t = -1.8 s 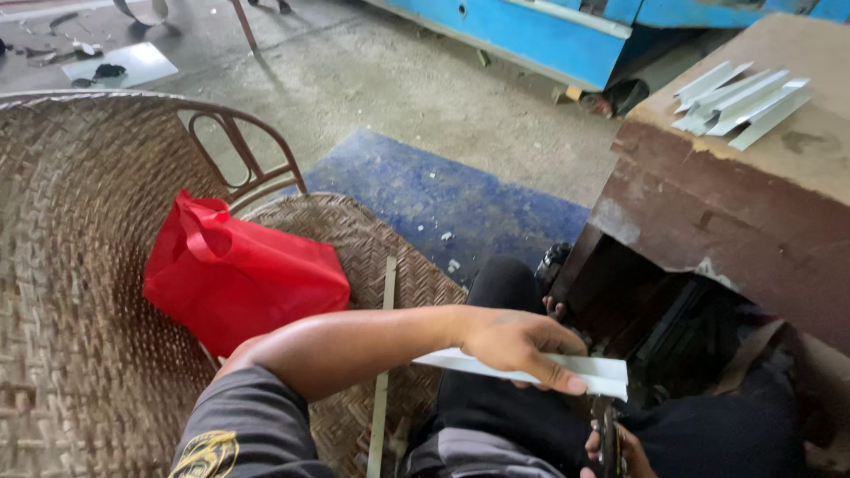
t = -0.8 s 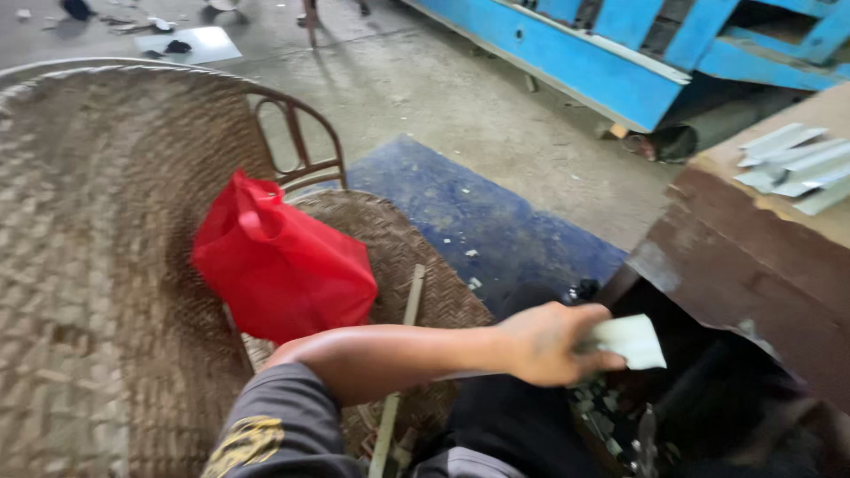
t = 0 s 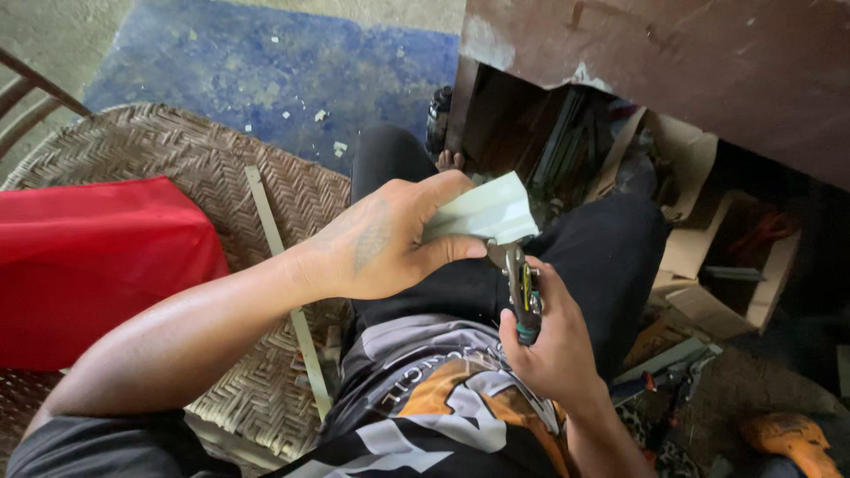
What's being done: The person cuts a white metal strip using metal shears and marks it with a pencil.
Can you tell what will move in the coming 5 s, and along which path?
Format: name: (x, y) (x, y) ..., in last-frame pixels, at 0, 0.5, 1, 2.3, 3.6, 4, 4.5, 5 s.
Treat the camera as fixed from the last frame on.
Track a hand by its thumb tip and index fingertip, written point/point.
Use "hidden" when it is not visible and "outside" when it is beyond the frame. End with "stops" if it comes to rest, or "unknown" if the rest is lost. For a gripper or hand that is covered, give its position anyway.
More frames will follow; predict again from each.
white metal strip: (425, 226) (417, 227) (422, 228) (398, 225) (456, 220) (461, 214) (459, 216) (463, 202)
green-handled metal shears: (522, 292) (523, 288) (523, 287) (518, 287) (513, 281) (512, 281) (502, 282) (502, 273)
left hand: (481, 252)/(477, 205) (479, 247)/(472, 195) (482, 248)/(475, 195) (449, 230)/(468, 203) (473, 226)/(500, 197) (473, 221)/(502, 193) (469, 224)/(496, 197) (445, 219)/(478, 177)
right hand: (508, 312)/(517, 260) (510, 302)/(512, 269) (515, 296)/(516, 272) (510, 323)/(500, 300) (504, 311)/(511, 265) (508, 312)/(516, 278) (505, 308)/(517, 270) (508, 296)/(531, 252)

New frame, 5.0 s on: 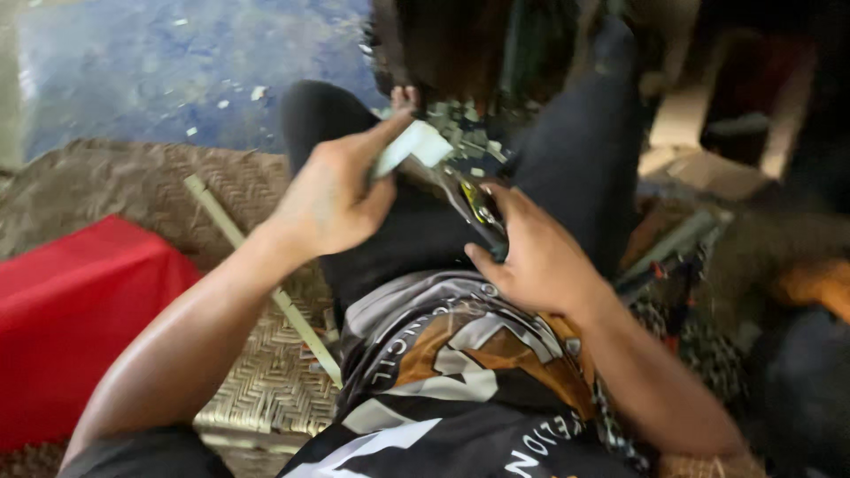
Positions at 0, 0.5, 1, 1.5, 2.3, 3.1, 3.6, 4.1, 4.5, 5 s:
white metal strip: (396, 153) (364, 101) (329, 45) outside (378, 0) (409, 21) (404, 28) (411, 39) (413, 44) (403, 41)
green-handled metal shears: (478, 212) (501, 210) (540, 236) stops
blue and orange-handled metal shears: (684, 276) (684, 276) (717, 244) (797, 292) (472, 291) (480, 290) stops
left hand: (382, 177)/(403, 120) (365, 125)/(377, 85) (330, 112)/(286, 46) (334, 68)/outside (381, 47)/outside (415, 89)/outside (414, 101)/outside (421, 117)/(412, 10) (423, 118)/(420, 13) (406, 107)/(413, 27)
right hand: (478, 239)/(492, 185) (493, 236)/(517, 172) (662, 251)/(687, 252) (840, 291)/outside (463, 337)/(442, 283) (458, 322)/(455, 297) (463, 327)/(449, 283) (464, 320)/(456, 295) (455, 304)/(457, 293) (454, 319)/(450, 287)

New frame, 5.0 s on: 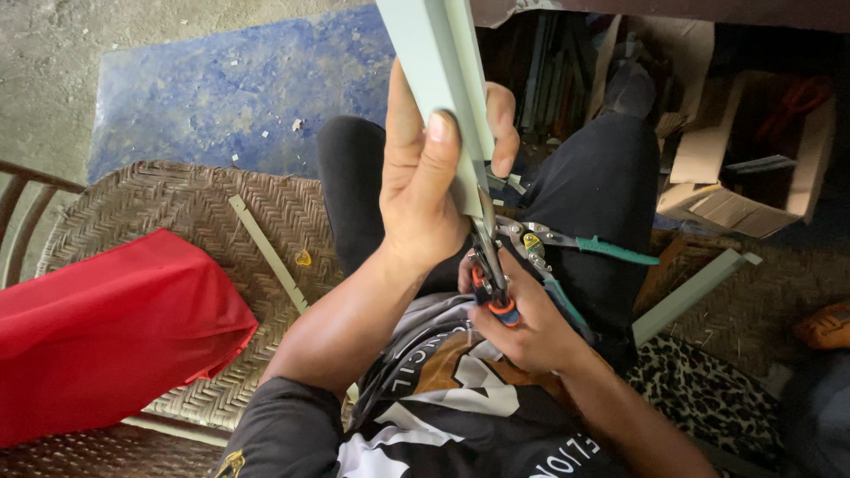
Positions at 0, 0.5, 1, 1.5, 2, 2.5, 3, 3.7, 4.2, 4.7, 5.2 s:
white metal strip: (438, 69) (451, 69) (361, 70) (197, 86) (253, 78) (290, 172) (309, 155) (488, 97) (531, 128) stops
blue and orange-handled metal shears: (494, 279) (493, 277) (539, 206) (508, 221) (685, 224) (829, 253) (650, 246) (491, 287) (486, 302) stops
left hand: (439, 118)/(446, 59) (429, 118)/(444, 47) (369, 99)/(362, 58) (297, 132)/(235, 96) (345, 120)/(330, 99) (326, 131)/(339, 118) (295, 160)/(332, 69) (497, 104)/(523, 8) (545, 120)/(597, 51) (549, 126)/(603, 59) (554, 130)/(592, 61)
right hand: (472, 311)/(469, 282) (479, 320)/(464, 289) (545, 213)/(561, 176) (488, 245)/(486, 220) (675, 262)/(659, 215) (814, 252)/(760, 234) (618, 290)/(610, 231) (468, 310)/(462, 293) (465, 322)/(454, 298) (467, 321)/(457, 301) (466, 321)/(459, 306)

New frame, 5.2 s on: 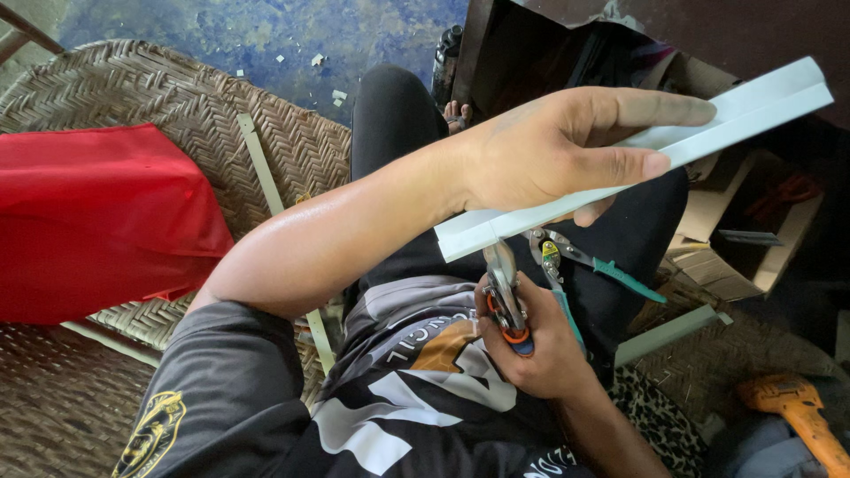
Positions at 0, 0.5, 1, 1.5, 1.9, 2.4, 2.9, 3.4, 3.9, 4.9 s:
white metal strip: (635, 161) (619, 157) (619, 149) (629, 110) (591, 115) (603, 115) (605, 125) (603, 129) (586, 98) (562, 62)
blue and orange-handled metal shears: (509, 305) (505, 305) (505, 300) (506, 291) (506, 276) (510, 281) (508, 282) (507, 281) (508, 286) (523, 266)
left hand: (660, 167)/(706, 117) (649, 166)/(691, 110) (627, 167)/(650, 71) (578, 149)/(597, 153) (545, 173)/(559, 113) (568, 162)/(569, 127) (573, 174)/(571, 140) (567, 176)/(565, 142) (556, 143)/(554, 125) (532, 90)/(580, 21)
right hand: (481, 322)/(480, 306) (479, 325)/(478, 303) (479, 305)/(491, 305) (480, 319)/(483, 273) (493, 306)/(493, 279) (494, 316)/(484, 275) (490, 316)/(480, 276) (488, 302)/(491, 286) (495, 316)/(491, 264) (500, 302)/(493, 248)

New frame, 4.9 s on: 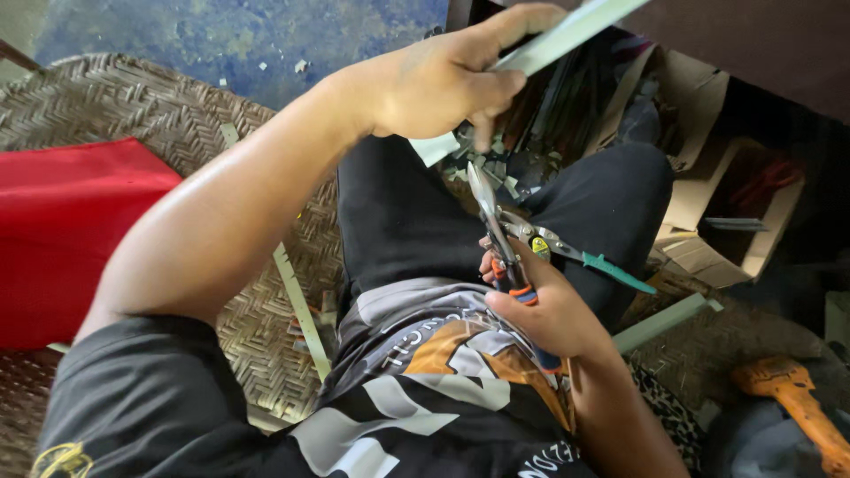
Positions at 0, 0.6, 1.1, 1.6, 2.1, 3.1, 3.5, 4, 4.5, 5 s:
white metal strip: (538, 56) (592, 120) (592, 121) (603, 120) (582, 105) (506, 97) (513, 105) (514, 107) (511, 107) (502, 99)
blue and orange-handled metal shears: (511, 263) (499, 266) (500, 269) (501, 269) (505, 269) (515, 296) (517, 290) (519, 293) (520, 292) (513, 294)
left hand: (509, 85)/(553, 15) (554, 147)/(588, 102) (547, 146)/(579, 97) (555, 148)/(588, 95) (554, 115)/(581, 80) (511, 34)/(512, 31) (526, 47)/(526, 58) (528, 58)/(530, 54) (529, 62)/(530, 68) (526, 82)/(522, 42)
right hand: (489, 300)/(481, 246) (477, 300)/(468, 248) (483, 297)/(476, 265) (482, 300)/(472, 267) (486, 297)/(480, 260) (491, 329)/(491, 287) (493, 325)/(490, 277) (494, 329)/(491, 273) (496, 325)/(493, 280) (491, 327)/(488, 296)

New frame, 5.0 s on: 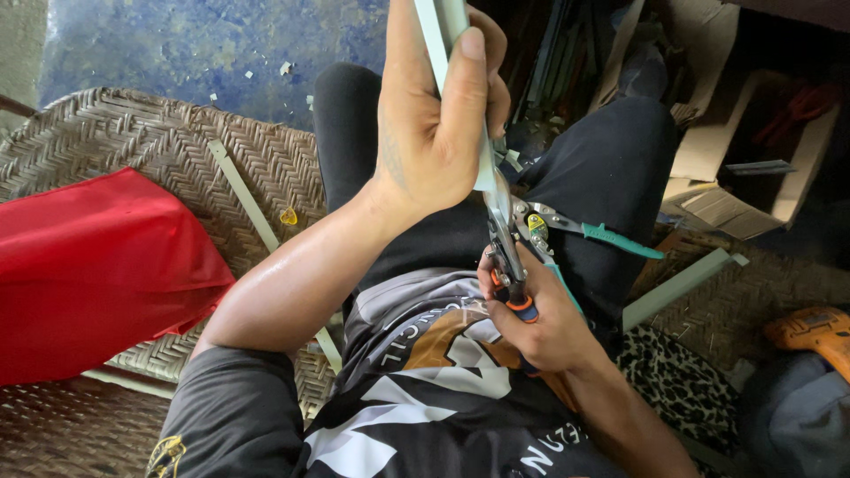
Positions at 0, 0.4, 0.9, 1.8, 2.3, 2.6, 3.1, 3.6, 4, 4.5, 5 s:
white metal strip: (452, 66) (447, 68) (459, 69) (430, 37) (436, 18) (518, 141) (529, 236) (540, 97) outside outside hidden
green-handled metal shears: (556, 238) (556, 238) (556, 238) (556, 238) (556, 238) (556, 238) (556, 238) (556, 238) (556, 238) (559, 220) (755, 248)
blue and orange-handled metal shears: (509, 270) (507, 267) (510, 265) (522, 259) (714, 314) (713, 290) (747, 291) hidden hidden hidden hidden
left hand: (473, 43)/outside (466, 45)/(461, 7) (477, 58)/outside (451, 24)/outside (432, 96)/(420, 32) (475, 193)/(496, 110) (498, 260)/(535, 209) (499, 149)/(519, 68) outside outside (438, 262)/(482, 249)
right hand: (491, 306)/(484, 275) (484, 292)/(485, 278) (491, 302)/(481, 261) (500, 298)/(496, 248) (680, 321)/(714, 318) (692, 289)/(726, 280) (605, 244)/(601, 239) (605, 239)/(625, 212) (560, 272)/(562, 257) (553, 274)/(555, 235) (659, 273)/(726, 270)

